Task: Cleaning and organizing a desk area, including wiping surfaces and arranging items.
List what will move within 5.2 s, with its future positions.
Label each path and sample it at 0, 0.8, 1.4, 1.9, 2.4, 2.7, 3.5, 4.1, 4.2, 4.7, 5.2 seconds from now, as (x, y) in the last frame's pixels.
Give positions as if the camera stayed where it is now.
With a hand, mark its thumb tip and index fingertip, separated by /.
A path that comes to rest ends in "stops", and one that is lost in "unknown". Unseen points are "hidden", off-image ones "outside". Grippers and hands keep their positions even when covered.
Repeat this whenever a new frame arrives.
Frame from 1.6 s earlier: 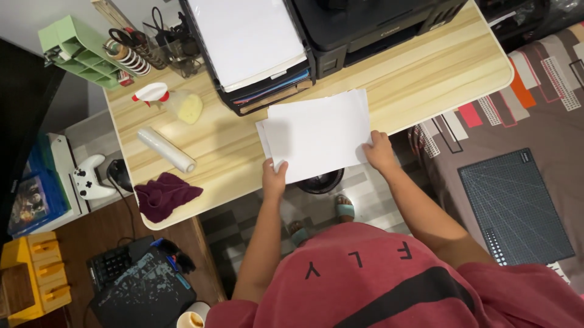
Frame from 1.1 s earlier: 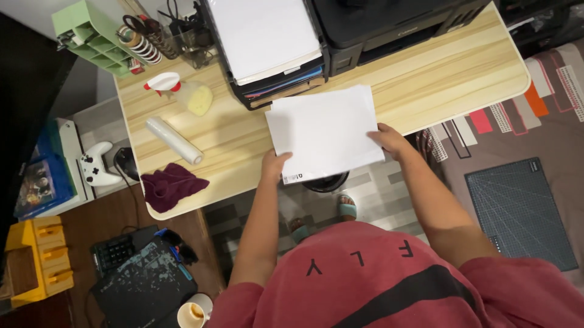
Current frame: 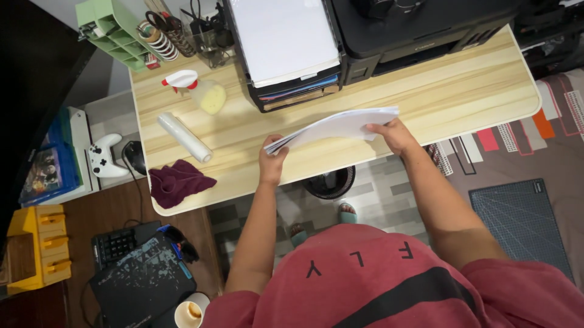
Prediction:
stack of white paper: (333, 126) (312, 58) outside outside outside outside outside (340, 4) (338, 3) outside outside
paper pack in clear plastic sleeve: (283, 38) (283, 38) (283, 38) (273, 15) (277, 22) (274, 25) (247, 15) (260, 15) (259, 16) (253, 18) hidden
left hand: (288, 148)/(283, 140) (232, 58)/(237, 55) outside outside outside outside (256, 56)/(258, 50) (271, 57)/(276, 34) (283, 63)/(276, 35) (292, 59)/(303, 41) (289, 97)/(284, 70)
right hand: (368, 127)/(366, 118) (372, 95)/(365, 76) (361, 63)/(356, 62) (360, 60)/(355, 56) (359, 63)/(354, 57) (357, 63)/(354, 58) (381, 73)/(375, 67) (372, 77)/(366, 68) (369, 77)/(363, 67) (359, 69)/(351, 60) (295, 54)/(304, 39)

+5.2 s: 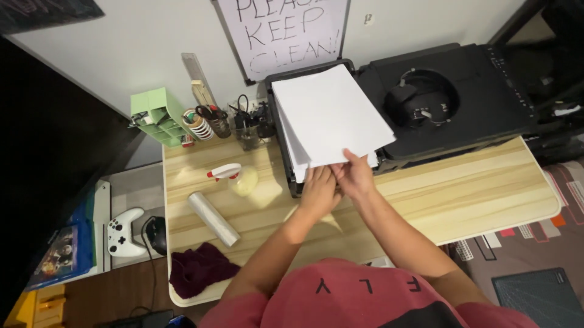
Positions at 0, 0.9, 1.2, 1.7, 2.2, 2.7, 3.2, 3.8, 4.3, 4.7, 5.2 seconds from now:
stack of white paper: (330, 115) (321, 121) (319, 121) (317, 133) stops
black headphones: (422, 100) (422, 100) (422, 100) (422, 100) (405, 103) (318, 111) (318, 116) (319, 119) (315, 116) stops
left hand: (342, 189)/(338, 166) (321, 175)/(314, 159) (318, 174)/(313, 160) (326, 172)/(324, 156) (317, 171)/(314, 155) (315, 159)/(282, 127) (310, 124)/(288, 99) (318, 133)/(295, 120) (308, 139)/(290, 115) (259, 254)/(243, 241) outside
right hand: (346, 151)/(352, 137) (364, 167)/(366, 168) (361, 167)/(361, 151) (381, 126)/(428, 108) (385, 123)/(419, 119) (332, 144)/(345, 111) (356, 101)/(350, 86) (336, 82)/(334, 77) (327, 114)/(323, 94) (274, 236)/(265, 230) outside

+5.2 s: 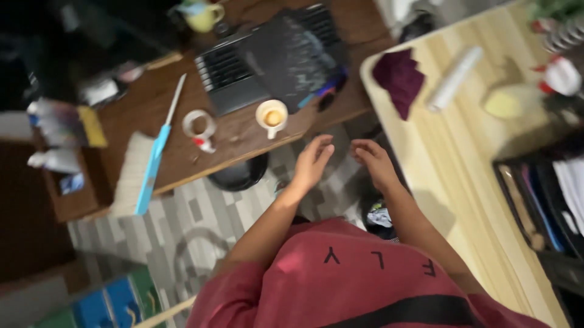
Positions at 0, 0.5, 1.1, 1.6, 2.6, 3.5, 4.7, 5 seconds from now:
black and red sunglasses: (332, 91) (332, 91) (332, 91) (347, 93) (423, 117) (413, 136) stops
blue razor: (327, 87) (327, 87) (327, 87) (327, 87) (324, 55) (551, 101) outside outside
left hand: (331, 148)/(330, 138) (272, 137)/(264, 127) (272, 136)/(261, 115) (298, 121)/(298, 105) (320, 73)/(318, 66) (515, 84)/(530, 76) (549, 16)/outside (549, 16)/outside
right hand: (358, 151)/(354, 143) (307, 144)/(314, 130) (299, 130)/(301, 111) (337, 103)/(360, 83) (420, 119)/(436, 98) outside outside outside

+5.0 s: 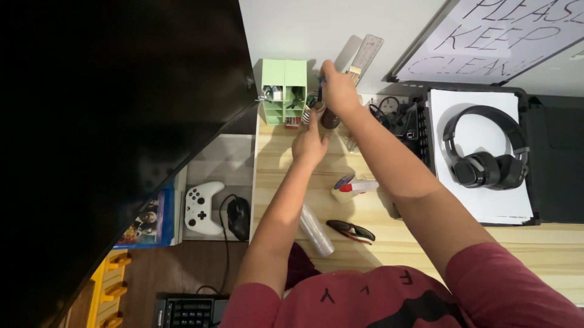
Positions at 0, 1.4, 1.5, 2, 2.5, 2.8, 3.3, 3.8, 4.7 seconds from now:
black and red sunglasses: (351, 231) (369, 217) (370, 219) (439, 153) (401, 92) (392, 101) (384, 109) stops
left hand: (327, 135)/(311, 108) (375, 224)/(378, 211) (378, 230)/(376, 218) (455, 183)/(460, 158) (395, 147)/(398, 122) (396, 148)/(399, 119) (394, 148)/(395, 123) (368, 150)/(366, 135) (347, 255)/(336, 235)
right hand: (325, 81)/(325, 72) (384, 227)/(388, 212) (387, 229)/(389, 216) (430, 174)/(451, 151) (409, 110)/(410, 93) (406, 111)/(402, 93) (405, 119)/(408, 111) (410, 145)/(408, 135) (380, 236)/(378, 213)

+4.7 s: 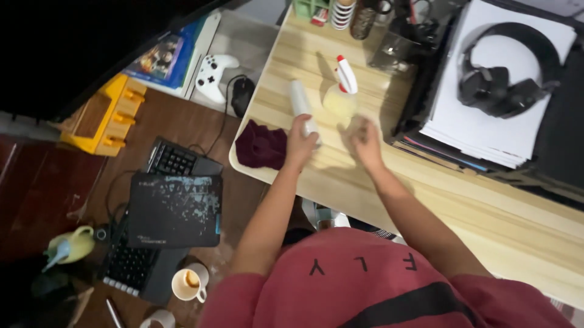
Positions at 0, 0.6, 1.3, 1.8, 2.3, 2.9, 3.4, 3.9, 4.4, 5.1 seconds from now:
roll of clear plastic film: (303, 109) (346, 120) outside outside outside outside outside outside outside outside
left hand: (318, 138)/(313, 120) (305, 112)/(294, 91) (344, 26)/(343, 6) (356, 37)/(354, 21) (369, 37)/(370, 17) (370, 39)/(374, 10) (369, 40)/(374, 4) outside outside outside
right hand: (354, 138)/(359, 117) (373, 149)/(385, 123) outside outside outside outside outside outside outside outside

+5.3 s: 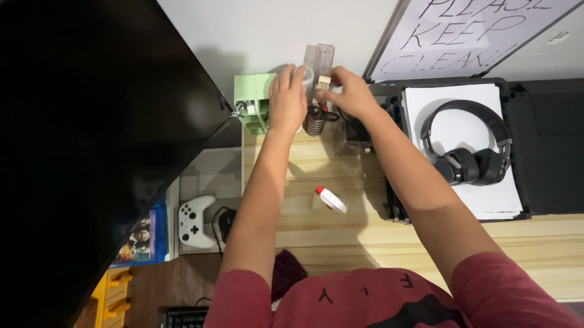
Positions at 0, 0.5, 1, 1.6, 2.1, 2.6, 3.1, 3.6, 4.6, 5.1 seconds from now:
roll of clear plastic film: (306, 78) hidden hidden hidden hidden hidden hidden hidden (306, 105) (306, 105)
roll of clear tape: hidden hidden outside outside outside outside outside outside (267, 124) (269, 90)
left hand: (303, 90)/(301, 67) (274, 228)/(270, 217) outside outside outside outside outside outside (281, 140)/(267, 135) (284, 117)/(258, 89)
right hand: (322, 96)/(331, 78) (316, 231)/(311, 229) outside outside outside outside outside outside (306, 244)/(298, 231) (305, 246)/(297, 233)

